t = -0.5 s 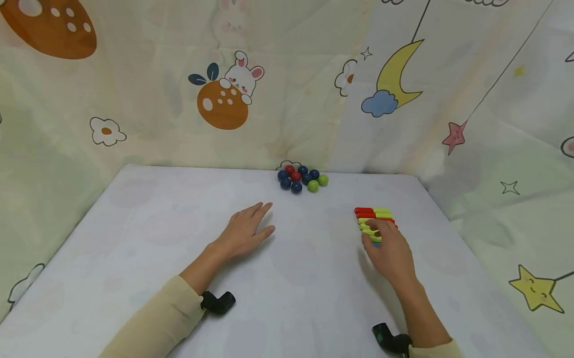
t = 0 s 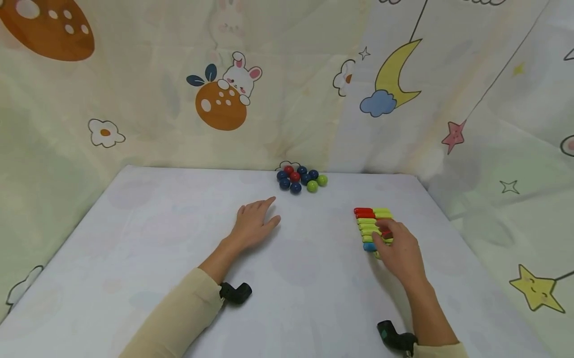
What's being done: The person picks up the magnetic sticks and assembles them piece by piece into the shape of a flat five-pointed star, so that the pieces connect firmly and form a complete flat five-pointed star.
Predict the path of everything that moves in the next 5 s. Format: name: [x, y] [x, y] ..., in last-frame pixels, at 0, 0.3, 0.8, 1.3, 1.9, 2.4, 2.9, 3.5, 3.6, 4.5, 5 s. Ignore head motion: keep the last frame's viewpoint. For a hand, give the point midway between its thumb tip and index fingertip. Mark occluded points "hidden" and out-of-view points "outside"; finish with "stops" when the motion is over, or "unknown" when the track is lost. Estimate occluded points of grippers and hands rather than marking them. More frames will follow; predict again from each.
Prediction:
yellow magnetic stick: [384, 256] [384, 256] [384, 256] [383, 254] [366, 252] [334, 243] [325, 245] [326, 245] [325, 245] [323, 241] [314, 236]
dark blue magnetic ball: [295, 188] [295, 188] [295, 188] [295, 188] [295, 188] [295, 188] [295, 188] [296, 190] [296, 190] [286, 200] [276, 210]
left hand: [278, 208] [281, 203] [290, 194] [293, 191] [293, 191] [292, 189] [297, 187] [296, 190] [296, 190] [287, 198] [278, 210]
right hand: [378, 232] [376, 241] [387, 249] [387, 261] [367, 259] [333, 245] [323, 247] [322, 248] [322, 247] [323, 242] [315, 236]

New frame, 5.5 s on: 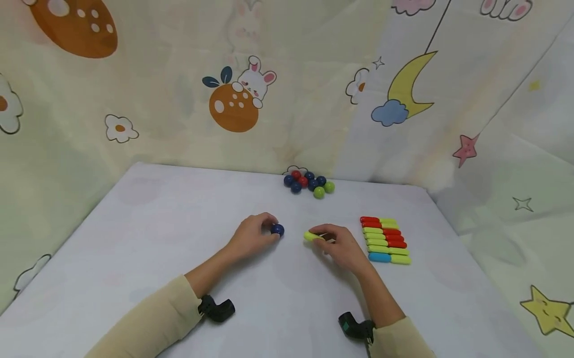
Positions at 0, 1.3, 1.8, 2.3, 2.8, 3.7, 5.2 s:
yellow magnetic stick: [314, 238] [293, 236] [292, 238] [291, 237] [293, 233] [276, 221] [276, 221]
dark blue magnetic ball: [277, 231] [275, 236] [274, 236] [274, 236] [280, 243] [275, 236] [274, 235]
left hand: [279, 229] [278, 237] [278, 237] [277, 238] [284, 246] [278, 239] [278, 238]
right hand: [314, 238] [293, 237] [294, 239] [299, 237] [300, 230] [319, 224] [385, 253]

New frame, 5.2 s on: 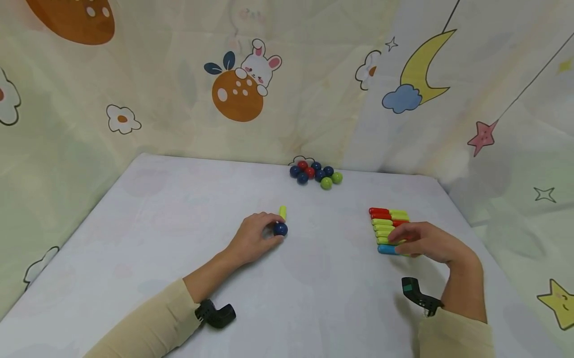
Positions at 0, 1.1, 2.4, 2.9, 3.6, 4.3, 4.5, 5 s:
yellow magnetic stick: [283, 214] [282, 215] [283, 214] [282, 214] [279, 212] [271, 208] stops
light blue magnetic stick: [388, 250] [376, 249] [374, 245] [366, 236] [326, 226] [300, 218] [296, 219] [292, 222]
right hand: [395, 247] [380, 248] [367, 245] [359, 231] [321, 220] [297, 219] [292, 221] [288, 224]

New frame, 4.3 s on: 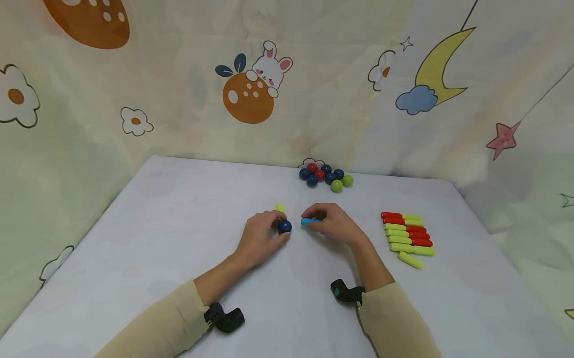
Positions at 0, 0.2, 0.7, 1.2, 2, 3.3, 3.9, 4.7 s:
light blue magnetic stick: [310, 222] [306, 223] [302, 226] stops
green magnetic ball: [336, 186] [336, 186] [336, 186] [336, 186] [336, 186] [339, 194] [336, 205] [326, 229]
right hand: [306, 222] [302, 224] [298, 227] [320, 206] [340, 188] [340, 193] [336, 203] [326, 229]

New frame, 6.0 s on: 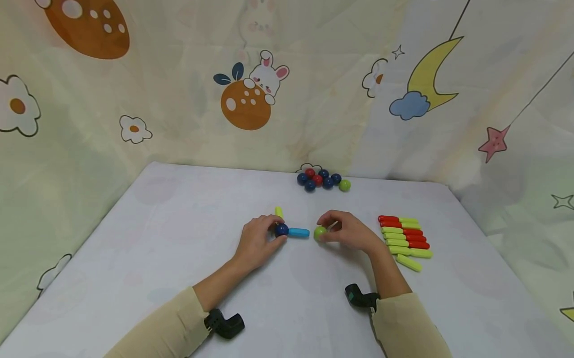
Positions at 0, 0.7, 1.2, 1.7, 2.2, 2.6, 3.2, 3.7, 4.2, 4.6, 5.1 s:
yellow magnetic stick: [408, 263] [408, 263] [408, 263] [408, 263] [408, 263] [408, 263] [407, 265] [395, 269] [390, 270] [389, 265] [377, 252]
right hand: [320, 232] [321, 229] [343, 225] [375, 224] [407, 236] [416, 251] [413, 262] [395, 266] [387, 268] [388, 261] [379, 250]

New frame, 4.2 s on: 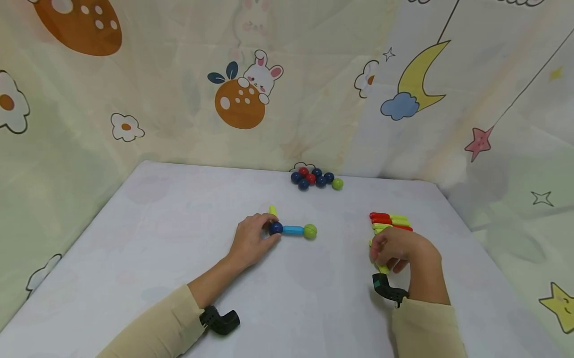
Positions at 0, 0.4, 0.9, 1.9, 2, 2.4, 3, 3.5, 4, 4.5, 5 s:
light blue magnetic stick: [293, 230] [293, 230] [294, 230] [293, 230] [293, 230] [294, 231] [294, 230] [293, 231] [287, 232] [283, 233] [278, 235]
green magnetic ball: [310, 232] [310, 232] [310, 232] [310, 232] [310, 232] [310, 232] [310, 232] [310, 233] [303, 240] [296, 243] [288, 250]
yellow magnetic stick: [381, 266] [380, 260] [369, 248] [339, 216] [336, 214] [330, 209] [321, 214] [318, 221] [316, 232] [311, 238] [304, 246]
left hand: [280, 230] [280, 230] [280, 230] [281, 230] [281, 230] [281, 230] [281, 229] [280, 229] [276, 224] [274, 222] [274, 220]
right hand: [379, 264] [380, 257] [371, 246] [344, 208] [341, 204] [335, 203] [325, 208] [323, 213] [322, 225] [319, 234] [313, 244]

